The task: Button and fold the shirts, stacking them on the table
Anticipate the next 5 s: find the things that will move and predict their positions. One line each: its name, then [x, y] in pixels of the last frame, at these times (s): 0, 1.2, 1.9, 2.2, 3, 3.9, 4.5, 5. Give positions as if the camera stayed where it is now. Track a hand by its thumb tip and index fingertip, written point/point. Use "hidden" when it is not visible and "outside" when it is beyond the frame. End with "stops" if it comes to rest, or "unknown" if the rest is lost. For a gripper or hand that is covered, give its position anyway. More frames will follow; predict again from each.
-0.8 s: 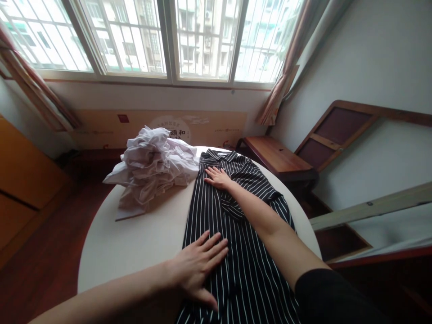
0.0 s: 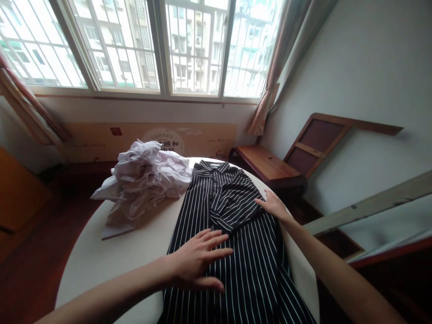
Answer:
black shirt with white stripes: [228, 236] [213, 244] [209, 233] [210, 232] [213, 218] [211, 233] [213, 238] [214, 237]
left hand: [225, 298]/[237, 254] outside outside [218, 208]/[219, 193] [220, 173]/[222, 169] [208, 218]/[212, 199] [202, 247]/[212, 218] outside/[200, 315]
right hand: [255, 197]/[264, 188] [243, 179]/[242, 173] [214, 187]/[218, 179] [216, 186]/[218, 180] [226, 174]/[232, 169] [217, 214]/[218, 198] [220, 233]/[216, 209] outside/[237, 310]

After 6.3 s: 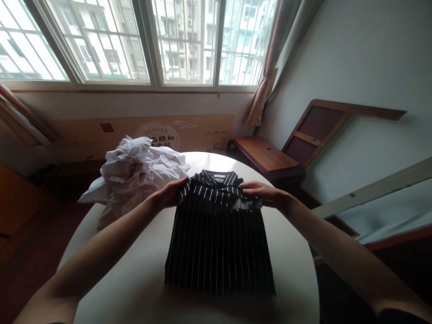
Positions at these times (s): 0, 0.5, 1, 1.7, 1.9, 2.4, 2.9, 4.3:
black shirt with white stripes: [219, 232] [218, 216] [218, 216] [218, 215] [217, 215] [217, 213] [218, 212] [239, 179]
right hand: [242, 192]/[237, 194] [233, 179]/[233, 173] [228, 167]/[230, 161] [232, 180]/[241, 176] [217, 203]/[223, 182] [234, 250]/[232, 214] [221, 264]/[220, 226] [254, 204]/[246, 191]

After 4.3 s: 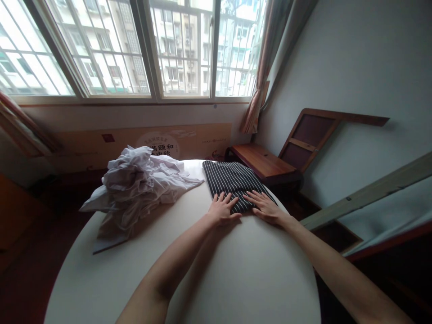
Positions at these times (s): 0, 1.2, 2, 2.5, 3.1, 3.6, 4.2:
black shirt with white stripes: [236, 185] [231, 189] [251, 190] stops
white button-up shirt: hidden [142, 173] [170, 221] [186, 280] [207, 293] [211, 224] [205, 227]
left hand: [243, 216]/[238, 198] [162, 170]/[159, 170] [175, 240]/[170, 237] [154, 256]/[149, 238] [124, 269]/[128, 269] [178, 179]/[175, 168] [153, 234]/[137, 216]
right hand: [252, 209]/[244, 197] [237, 200]/[239, 192] [205, 245]/[201, 245] [229, 235]/[229, 212] unknown

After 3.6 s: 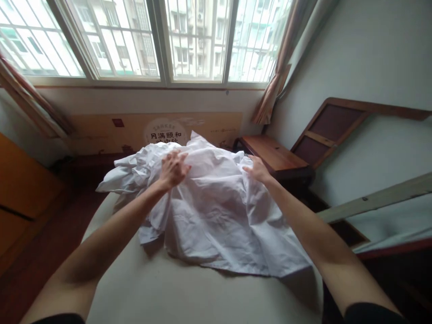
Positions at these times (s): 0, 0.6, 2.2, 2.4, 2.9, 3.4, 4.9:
white button-up shirt: [219, 212] [214, 214] [231, 223] [227, 222] [224, 224] [210, 231] [218, 238]
left hand: [190, 165]/[187, 155] [164, 215]/[150, 198] [210, 211]/[218, 200] [217, 270]/[232, 245] [171, 239]/[172, 241] [176, 314]/[184, 305] [212, 206]/[213, 203]
right hand: [245, 166]/[249, 156] [244, 247]/[243, 218] [201, 309]/[201, 307] [258, 262]/[255, 259] [294, 232]/[296, 226] [228, 299]/[207, 280] [300, 183]/[301, 175]

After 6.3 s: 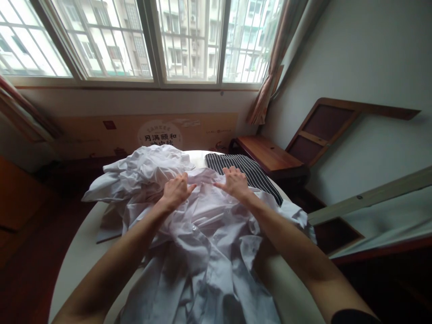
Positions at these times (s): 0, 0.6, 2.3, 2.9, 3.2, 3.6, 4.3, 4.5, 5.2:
left hand: [194, 186]/[186, 181] [193, 170]/[190, 166] unknown
right hand: [217, 183]/[225, 175] [221, 195]/[224, 184] [251, 174]/[252, 170] [256, 166]/[258, 164] [236, 159]/[235, 155] [225, 199]/[223, 185] [225, 166]/[228, 164] [223, 182]/[228, 180] [239, 180]/[235, 170]

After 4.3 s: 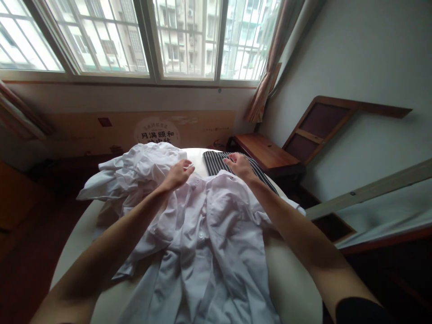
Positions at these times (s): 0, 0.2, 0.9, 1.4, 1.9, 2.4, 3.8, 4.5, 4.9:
white button-up shirt: [206, 243] [206, 241] [206, 239] [205, 239] [205, 237] [206, 234] [208, 235] [206, 239] [207, 238]
left hand: [195, 172]/[193, 168] [201, 181]/[198, 181] [187, 178]/[188, 180] [196, 174]/[192, 173] [195, 166]/[195, 156] [196, 173]/[202, 169] [195, 168]/[197, 163] [193, 174]/[192, 171] [187, 188]/[186, 185]
right hand: [224, 163]/[226, 161] [221, 179]/[226, 177] [237, 177]/[233, 166] [195, 200]/[192, 193] unknown

